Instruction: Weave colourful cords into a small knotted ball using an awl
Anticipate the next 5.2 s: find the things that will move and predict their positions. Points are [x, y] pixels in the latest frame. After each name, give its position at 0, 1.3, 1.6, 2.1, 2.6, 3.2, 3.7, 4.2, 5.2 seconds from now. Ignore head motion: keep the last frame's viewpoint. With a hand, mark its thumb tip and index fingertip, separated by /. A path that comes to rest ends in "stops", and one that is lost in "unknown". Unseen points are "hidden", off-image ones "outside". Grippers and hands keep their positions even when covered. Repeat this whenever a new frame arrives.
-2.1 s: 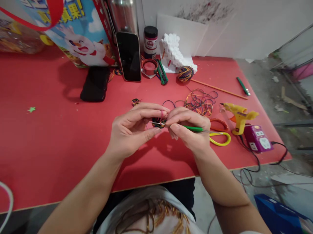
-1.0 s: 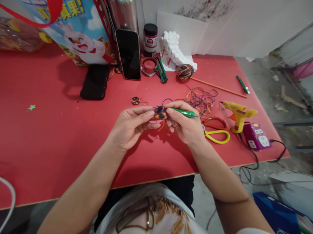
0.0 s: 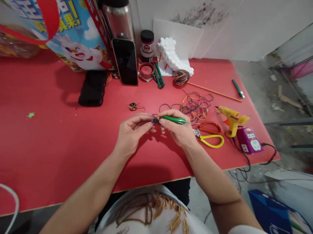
green-handled awl: [173, 120] [169, 130] [169, 128] [169, 128] [170, 129] [172, 128] [174, 123] [172, 122] [174, 124]
left hand: [156, 123]/[154, 118] [152, 116]/[152, 114] [152, 115]/[153, 110] [150, 115]/[151, 108] [150, 114]/[147, 115] [154, 119]/[149, 116] [152, 118]/[148, 117] [158, 128]/[149, 120] [159, 130]/[151, 123]
right hand: [159, 121]/[160, 116] [158, 124]/[152, 119] [158, 122]/[154, 118] [158, 121]/[153, 118] [158, 121]/[154, 119] [159, 120]/[155, 118] [160, 118]/[157, 117] [161, 120]/[158, 121] [160, 125]/[159, 120]

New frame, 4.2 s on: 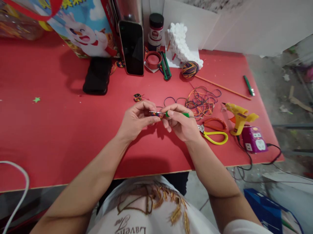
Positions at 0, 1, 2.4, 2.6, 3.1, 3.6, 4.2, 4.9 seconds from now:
green-handled awl: [178, 114] [181, 116] [187, 121] [188, 126] [189, 124] [190, 123] [192, 118] [192, 117]
left hand: [163, 120]/[154, 111] [164, 122]/[156, 115] [164, 124]/[162, 118] [162, 123]/[161, 119] [160, 122]/[159, 121] [157, 121]/[161, 119] [160, 122]/[165, 120] [161, 119]/[161, 117]
right hand: [167, 112]/[164, 112] [166, 117]/[165, 112] [173, 117]/[170, 117] [171, 125]/[168, 123] [170, 124]/[167, 123] [173, 121]/[170, 122] [178, 115]/[176, 118] [178, 111]/[176, 115]

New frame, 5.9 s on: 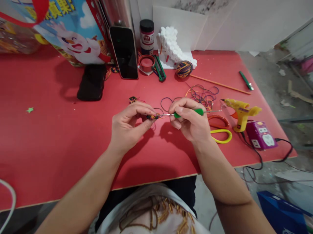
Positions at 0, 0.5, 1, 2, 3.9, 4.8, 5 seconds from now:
green-handled awl: [189, 113] [187, 114] [189, 113] [191, 118] hidden [187, 119] [189, 121]
left hand: [159, 119]/[156, 116] [159, 120]/[158, 116] [157, 118]/[154, 112] [156, 116]/[152, 111] [156, 118]/[156, 111] [156, 116]/[150, 108] [156, 115]/[151, 112]

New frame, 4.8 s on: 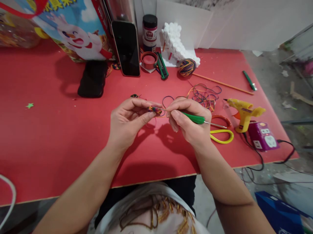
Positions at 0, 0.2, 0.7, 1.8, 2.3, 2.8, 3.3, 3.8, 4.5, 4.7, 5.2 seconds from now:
green-handled awl: [191, 118] [193, 120] [193, 120] [181, 130] [181, 129] [180, 129] [180, 134] [180, 137] [189, 123] [194, 124] [192, 126]
small knotted ball of multicoloured cord: [155, 110] [153, 110] [151, 110] [148, 108] [148, 108] [149, 108] [151, 106] [150, 107] [150, 105] [151, 106] [153, 110]
left hand: [159, 114]/[153, 106] [159, 114]/[153, 110] [154, 112]/[153, 110] [153, 110]/[152, 106] [153, 109]/[152, 107] [152, 110]/[153, 108] [152, 111]/[152, 104] [150, 111]/[151, 103] [148, 112]/[155, 107] [150, 109]/[152, 107] [155, 112]/[154, 110]
right hand: [171, 113]/[168, 110] [171, 114]/[167, 113] [171, 114]/[167, 114] [164, 120]/[157, 119] [165, 120]/[158, 119] [165, 119]/[157, 118] [165, 124]/[157, 121] [165, 127]/[155, 126] [169, 113]/[164, 115] [172, 115]/[167, 114] [170, 118]/[163, 117]

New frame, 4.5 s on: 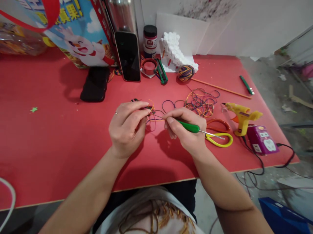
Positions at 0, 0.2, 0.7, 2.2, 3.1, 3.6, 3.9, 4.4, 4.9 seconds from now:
green-handled awl: [188, 127] [192, 128] [190, 130] [193, 123] [192, 132] stops
small knotted ball of multicoloured cord: [150, 110] [151, 111] [153, 114] [151, 113] [150, 114] [150, 116] [150, 116] [151, 117] [153, 118]
left hand: [148, 116]/[154, 112] [150, 113]/[152, 112] [154, 116]/[154, 114] [155, 115]/[156, 111] [150, 114]/[153, 114] [148, 115]/[154, 115] [149, 116]/[155, 115] [152, 118]/[156, 117] [153, 118]/[156, 115]
right hand: [168, 118]/[164, 119] [171, 119]/[166, 118] [168, 123]/[162, 122] [173, 116]/[168, 115] [169, 125]/[165, 122] [170, 129]/[165, 128] [169, 129]/[164, 128] [168, 129]/[163, 128] [169, 126]/[164, 124]

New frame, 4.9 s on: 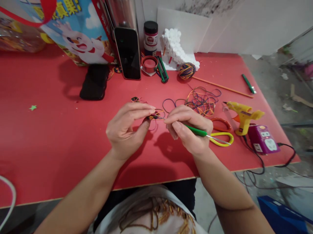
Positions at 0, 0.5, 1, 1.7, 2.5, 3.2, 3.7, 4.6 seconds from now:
green-handled awl: [193, 130] [182, 128] [185, 124] [173, 130] [179, 125] [180, 123] [175, 130] [169, 130]
left hand: [153, 117]/[156, 114] [155, 119]/[159, 116] [151, 115]/[150, 110] [155, 115]/[151, 108] [156, 116]/[151, 108] [155, 115]/[150, 108] [154, 112]/[149, 105] [152, 109]/[151, 105]
right hand: [170, 125]/[164, 123] [164, 124]/[161, 113] [166, 120]/[165, 115] [157, 128]/[156, 121] [163, 118]/[162, 115] [165, 116]/[164, 113] [161, 120]/[158, 117] [154, 123]/[152, 119]

